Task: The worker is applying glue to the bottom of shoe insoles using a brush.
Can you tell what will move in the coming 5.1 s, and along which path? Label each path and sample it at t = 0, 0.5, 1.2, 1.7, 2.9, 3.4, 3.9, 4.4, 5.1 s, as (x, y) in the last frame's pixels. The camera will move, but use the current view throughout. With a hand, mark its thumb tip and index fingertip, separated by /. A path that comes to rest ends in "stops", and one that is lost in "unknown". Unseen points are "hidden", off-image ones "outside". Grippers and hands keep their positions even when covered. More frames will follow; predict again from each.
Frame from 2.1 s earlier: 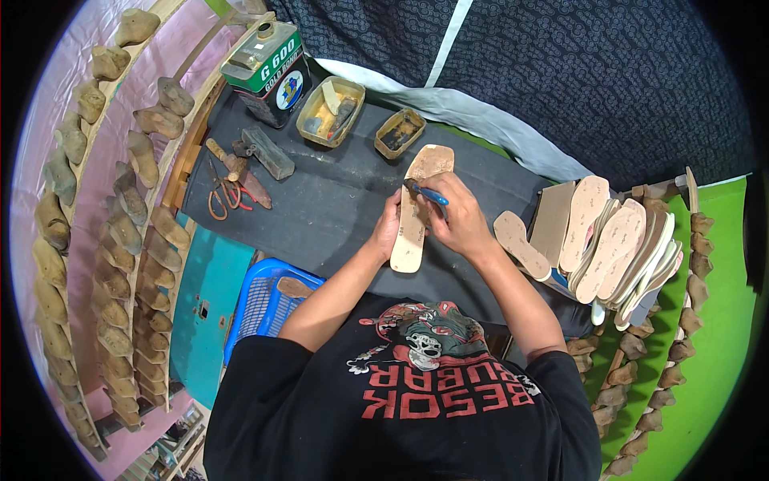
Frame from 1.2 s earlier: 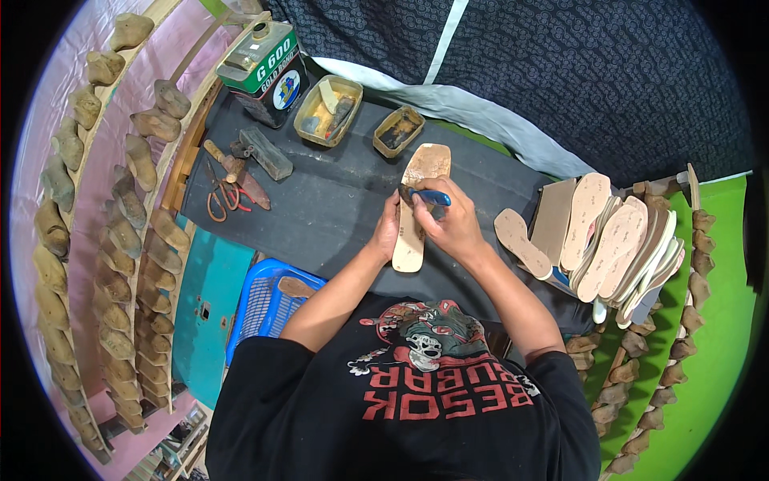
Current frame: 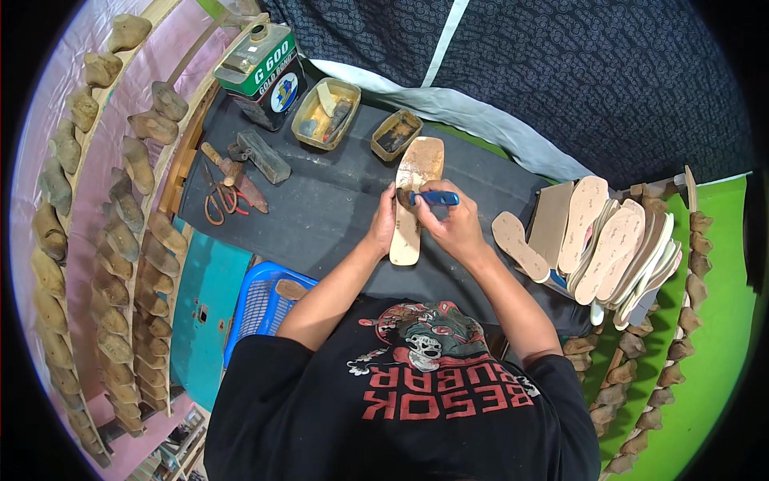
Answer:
tan glue-coated insole: (410, 202) (390, 214) (384, 217) (396, 207) (400, 212) (407, 214) (397, 213) (374, 214) (377, 191)
blue-handled glue brush: (430, 197) (416, 126) (416, 122) (422, 188) (415, 232) (428, 220) (414, 194) (403, 126) (439, 152)
left hand: (390, 182)/(419, 185) (369, 196)/(399, 200) (361, 200)/(391, 203) (371, 191)/(405, 193) (373, 195)/(407, 191) (382, 198)/(415, 201) (373, 197)/(405, 200) (347, 203)/(378, 199) (346, 180)/(381, 175)
right hand: (420, 203)/(427, 192) (409, 131)/(416, 124) (411, 126)/(417, 124) (416, 194)/(420, 186) (420, 243)/(414, 226) (436, 227)/(428, 210) (415, 201)/(415, 187) (398, 129)/(408, 126) (431, 152)/(434, 150)

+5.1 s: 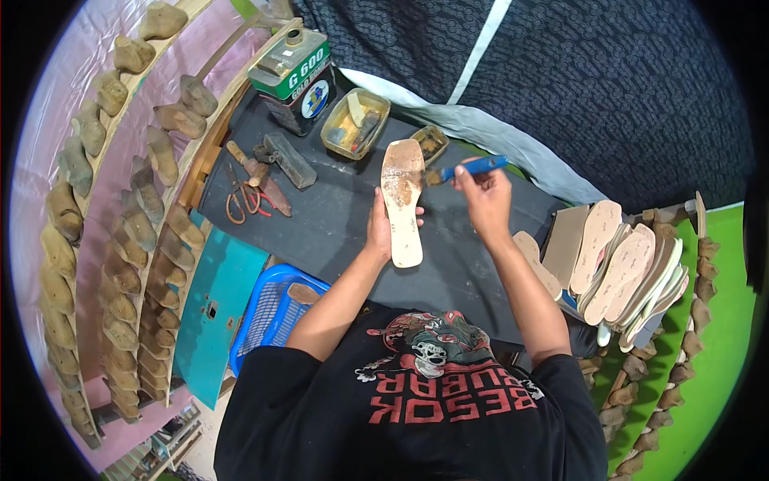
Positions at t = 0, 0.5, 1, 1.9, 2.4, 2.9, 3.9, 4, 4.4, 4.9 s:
tan glue-coated insole: (401, 203) (422, 206) (424, 206) (433, 206) (438, 211) (428, 203) (428, 199) (423, 197) (415, 195) (421, 197)
blue-handled glue brush: (466, 170) (452, 207) (444, 222) (456, 220) (453, 218) (441, 239) (432, 259) (433, 261) (427, 259) (438, 238)
left hand: (373, 189)/(406, 188) (393, 187)/(428, 186) (395, 186)/(429, 190) (407, 188)/(442, 189) (417, 189)/(450, 196) (405, 183)/(441, 189) (406, 182)/(443, 190) (395, 178)/(433, 180) (390, 179)/(427, 185) (395, 180)/(431, 186)
right hand: (458, 169)/(461, 167) (447, 210)/(454, 205) (443, 228)/(446, 215) (460, 234)/(456, 215) (453, 228)/(453, 211) (450, 252)/(438, 233) (430, 265)/(431, 251) (430, 268)/(431, 255) (434, 267)/(427, 249) (449, 247)/(440, 230)

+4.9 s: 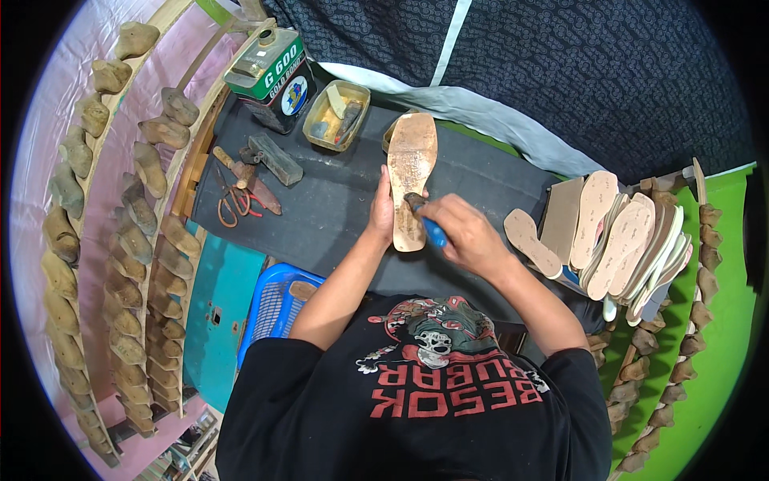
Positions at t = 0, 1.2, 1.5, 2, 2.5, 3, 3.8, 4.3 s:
tan glue-coated insole: (408, 182) (409, 173) (410, 171) (404, 166) (401, 163) (400, 165) (418, 175) (423, 174)
blue-handled glue brush: (427, 221) (437, 230) (439, 222) (458, 200) (468, 210) (460, 222) (452, 238) (450, 244)
left hand: (380, 167)/(417, 170) (378, 159)/(417, 160) (378, 159)/(419, 162) (373, 155)/(412, 156) (371, 152)/(407, 151) (367, 152)/(406, 150) (389, 155)/(427, 161) (394, 156)/(432, 160)
right hand: (439, 230)/(427, 213) (431, 235)/(436, 223) (429, 227)/(436, 217) (447, 200)/(452, 197) (464, 206)/(465, 205) (460, 227)/(455, 218) (453, 247)/(447, 241) (452, 252)/(442, 247)

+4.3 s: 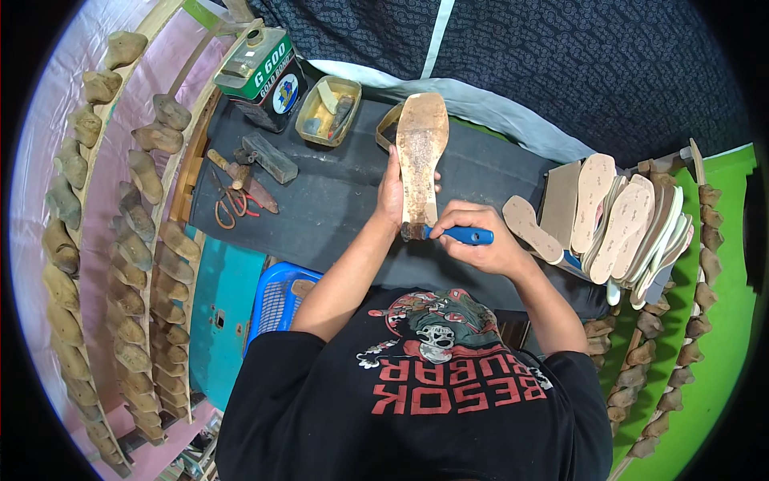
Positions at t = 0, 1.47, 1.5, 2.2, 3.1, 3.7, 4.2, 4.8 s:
tan glue-coated insole: (418, 165) (416, 157) (417, 158) (421, 169) (400, 167) (366, 211) (359, 224) (363, 218)
blue-handled glue brush: (448, 233) (462, 236) (463, 235) (457, 226) (449, 265) (434, 146) (434, 143) (421, 127)
left hand: (388, 148)/(427, 151) (382, 142)/(424, 147) (382, 142)/(424, 148) (387, 152)/(429, 160) (369, 153)/(409, 153) (338, 205)/(372, 196) (328, 222)/(361, 209) (334, 214)/(367, 203)
right hand: (450, 241)/(440, 236) (449, 251)/(454, 234) (449, 248)/(455, 230) (448, 236)/(451, 219) (436, 273)/(441, 255) (424, 146)/(424, 135) (422, 149)/(421, 135) (416, 130)/(416, 126)

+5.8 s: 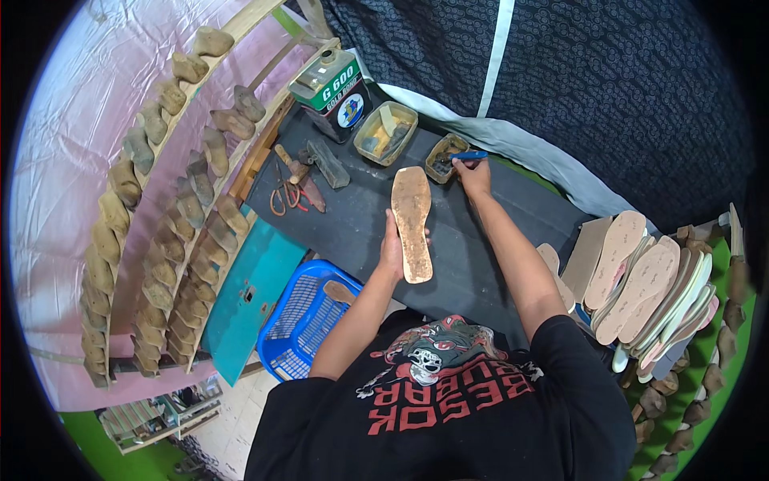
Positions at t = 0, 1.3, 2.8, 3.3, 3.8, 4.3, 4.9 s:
tan glue-coated insole: (412, 225) (362, 307) (370, 296) (347, 302) (339, 296) stops
left hand: (386, 211)/(419, 215) (319, 324)/(326, 313) (345, 297)/(344, 300) (342, 331)/(349, 328) (363, 274)/(368, 278) (465, 269)/(474, 267) (536, 262)/(537, 269)
right hand: (454, 162)/(468, 156) (344, 310)/(337, 307) (368, 303)/(374, 291) (363, 317)/(356, 312) (458, 306)/(453, 303) (545, 295)/(548, 291) (546, 296)/(542, 289)

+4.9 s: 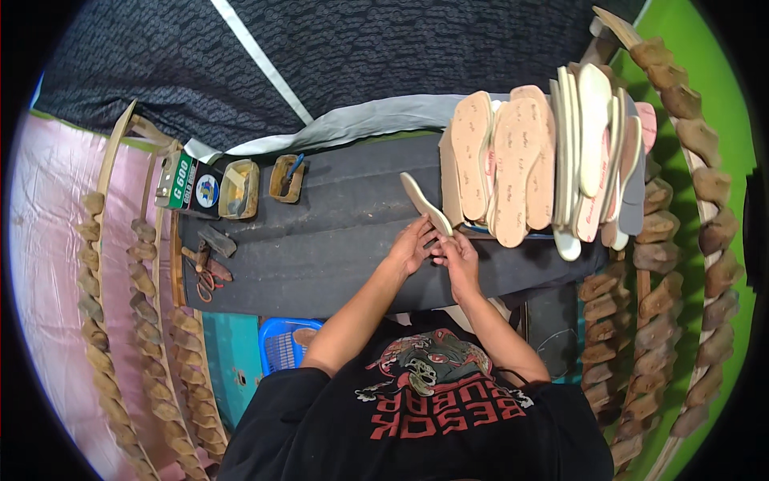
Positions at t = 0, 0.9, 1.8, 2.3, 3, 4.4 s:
pale beige insole: (427, 206) (405, 228) (341, 248) (314, 256) (304, 253) (311, 248)
left hand: (422, 213)/(433, 217) (401, 226)/(416, 225) (328, 229)/(357, 227) (304, 239)/(333, 235) (297, 239)/(320, 234) (305, 234)/(332, 226)
right hand: (445, 237)/(441, 233) (417, 262)/(417, 249) (371, 218)/(371, 213) (336, 200)/(339, 195) (300, 166)/(304, 164) (317, 166)/(320, 159)

